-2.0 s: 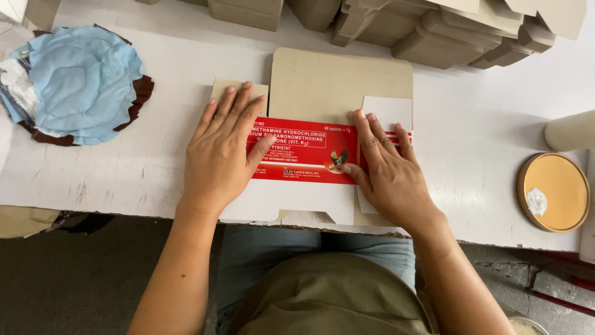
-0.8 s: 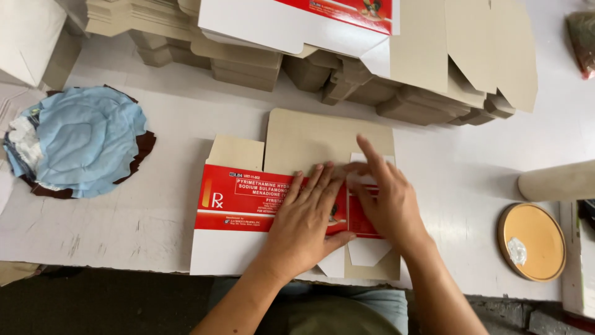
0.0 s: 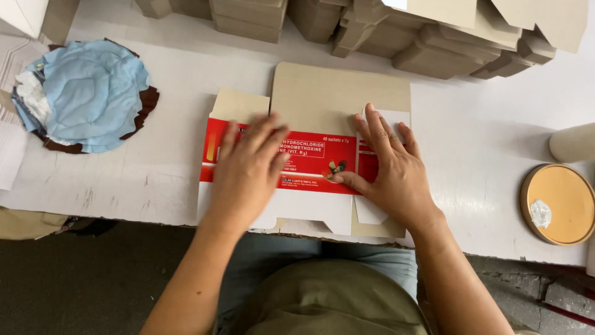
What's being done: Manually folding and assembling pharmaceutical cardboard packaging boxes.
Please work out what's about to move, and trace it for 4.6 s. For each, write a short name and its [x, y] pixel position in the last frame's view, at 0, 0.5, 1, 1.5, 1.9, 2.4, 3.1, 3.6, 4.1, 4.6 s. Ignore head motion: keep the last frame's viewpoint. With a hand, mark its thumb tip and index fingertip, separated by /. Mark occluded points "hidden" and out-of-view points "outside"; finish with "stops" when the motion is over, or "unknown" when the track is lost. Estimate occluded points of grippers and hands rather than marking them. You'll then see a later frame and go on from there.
red and white cardboard medicine carton: [307, 158] [309, 150] [309, 151] [307, 157] [306, 159] [303, 165] [307, 163] [312, 169] hidden hidden
red and white cardboard medicine carton: [437, 11] [437, 11] [437, 11] [437, 11] [437, 11] [437, 11] outside outside [320, 185] [323, 176]
left hand: [295, 158]/[297, 136] [288, 149]/[275, 110] [286, 147]/[274, 111] [314, 166]/[309, 129] [359, 216]/[352, 171] [357, 196]/[347, 143] [360, 198]/[354, 140] [363, 199]/[358, 142] [323, 177]/[321, 163] [185, 140]/[177, 101]
right hand: [334, 182]/[373, 106] [331, 216]/[363, 112] [330, 212]/[363, 111] [363, 157]/[365, 113] [367, 156]/[371, 111] [365, 165]/[374, 114] [394, 17]/outside [418, 46]/outside [351, 203]/[368, 150] [347, 189]/[372, 141]

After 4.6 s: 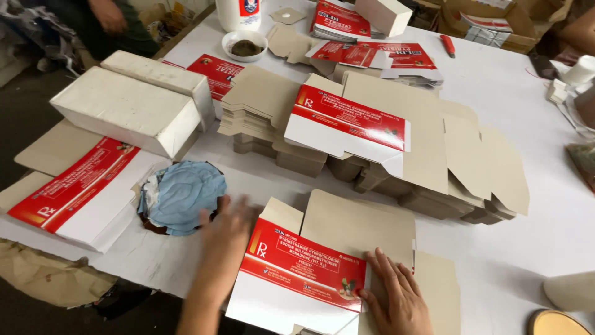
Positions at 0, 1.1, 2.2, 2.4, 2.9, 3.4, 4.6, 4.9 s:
red and white cardboard medicine carton: [344, 272] [341, 261] [344, 258] [350, 267] [347, 261] [353, 267] [343, 262] [343, 264]
left hand: [248, 231]/[251, 205] [313, 252]/[299, 236] [360, 266]/[354, 244] [362, 272]/[357, 250] [364, 270]/[356, 247] [369, 268]/[362, 249] [361, 266]/[357, 249] [362, 265]/[357, 249]
right hand: [364, 290]/[383, 250] [361, 298]/[385, 239] [370, 298]/[397, 244] [498, 328]/[538, 317] outside outside [390, 321]/[373, 295] [392, 327]/[375, 300]

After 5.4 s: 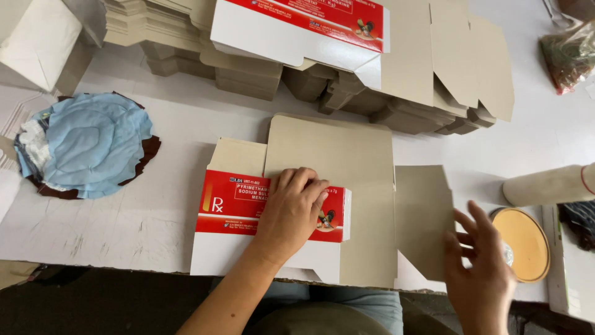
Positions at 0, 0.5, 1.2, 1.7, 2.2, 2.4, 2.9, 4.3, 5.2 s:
red and white cardboard medicine carton: [316, 203] [295, 204] [301, 198] [299, 201] [304, 207] [302, 207] [299, 201] hidden hidden
red and white cardboard medicine carton: [367, 42] [367, 42] [367, 42] [367, 42] [367, 42] [367, 42] [367, 42] [310, 203] [311, 203]
left hand: [326, 196]/[327, 185] [324, 199]/[327, 186] [332, 200]/[329, 181] [328, 198]/[329, 185] [353, 256]/[341, 179] [353, 250]/[342, 180] [361, 246]/[357, 214] [223, 207]/[220, 190] [270, 205]/[251, 177]
right hand: [443, 235]/[468, 207] [349, 220]/[359, 182] [325, 253]/[363, 178] [341, 230]/[363, 180] [350, 196]/[376, 142] [360, 204]/[371, 162] [364, 202]/[371, 164] [343, 231]/[357, 185] [325, 252]/[358, 184]

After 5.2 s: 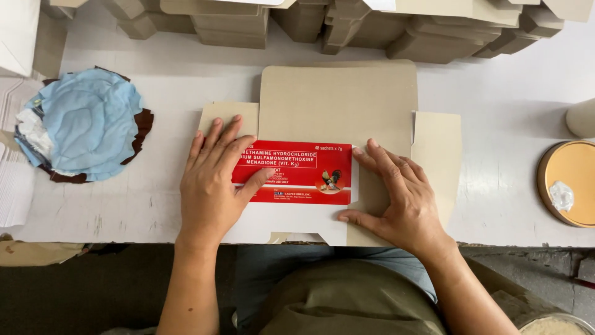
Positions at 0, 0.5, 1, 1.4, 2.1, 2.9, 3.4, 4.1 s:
left hand: [275, 171]/[252, 142] [333, 152]/[336, 126] [335, 153]/[328, 140] [341, 155]/[332, 139] [341, 165]/[336, 142] [339, 164]/[335, 144] [339, 164]/[335, 145] [333, 163]/[334, 142]
right hand: [339, 219]/[374, 141] [342, 214]/[377, 143] [536, 215]/[574, 198] [541, 220]/[565, 208] [371, 177]/[363, 155] [368, 221]/[353, 204] [376, 216]/[363, 197] [440, 203]/[450, 175]

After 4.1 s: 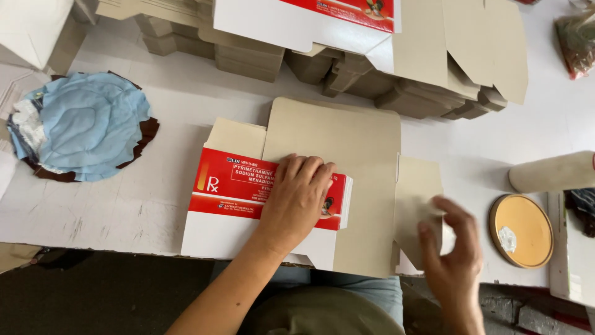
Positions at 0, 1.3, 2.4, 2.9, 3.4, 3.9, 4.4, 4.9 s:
red and white cardboard medicine carton: [314, 191] [301, 185] [296, 192] [301, 195] [296, 209] [185, 199] stops
red and white cardboard medicine carton: [377, 30] [377, 30] [377, 30] [401, 1] [361, 117] [324, 176] [315, 187] [312, 185]
left hand: [329, 186]/[331, 167] [326, 187]/[334, 168] [360, 234]/[340, 226] [352, 226]/[352, 182] [348, 224]/[346, 183] [259, 182]/[263, 163] [260, 165]/[251, 143] [293, 171]/[297, 146]
right hand: [419, 228]/[427, 205] [323, 239]/[361, 165] [360, 207]/[368, 168] [390, 79]/[410, 15] [384, 197]/[372, 158] [354, 217]/[369, 176] [339, 221]/[361, 177] [328, 234]/[363, 174]

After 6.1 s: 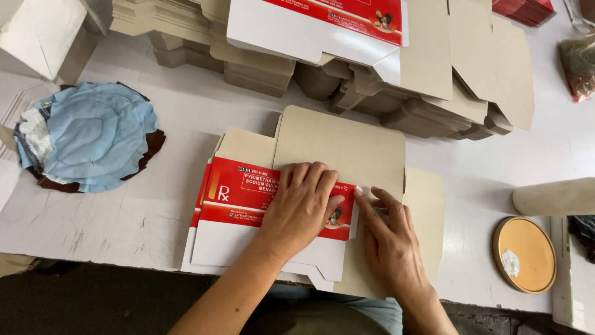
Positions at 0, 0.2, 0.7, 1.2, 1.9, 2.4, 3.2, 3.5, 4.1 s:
red and white cardboard medicine carton: [318, 200] [320, 202] [320, 201] [321, 202] [305, 201] [305, 199] [309, 194] [308, 194] [308, 206]
left hand: [343, 199]/[333, 176] [343, 199]/[334, 177] [345, 198]/[333, 181] [345, 198]/[333, 180] [332, 193]/[334, 178] [331, 197]/[334, 183] [335, 207]/[323, 179] [333, 209]/[324, 180] [234, 176]/[219, 128]
right hand: [370, 222]/[357, 191] [371, 248]/[354, 217] [370, 266]/[357, 237] [381, 270]/[359, 232] [376, 232]/[390, 196] [361, 221]/[371, 186] [333, 260]/[375, 184] [332, 261]/[375, 184] [336, 268]/[382, 188]

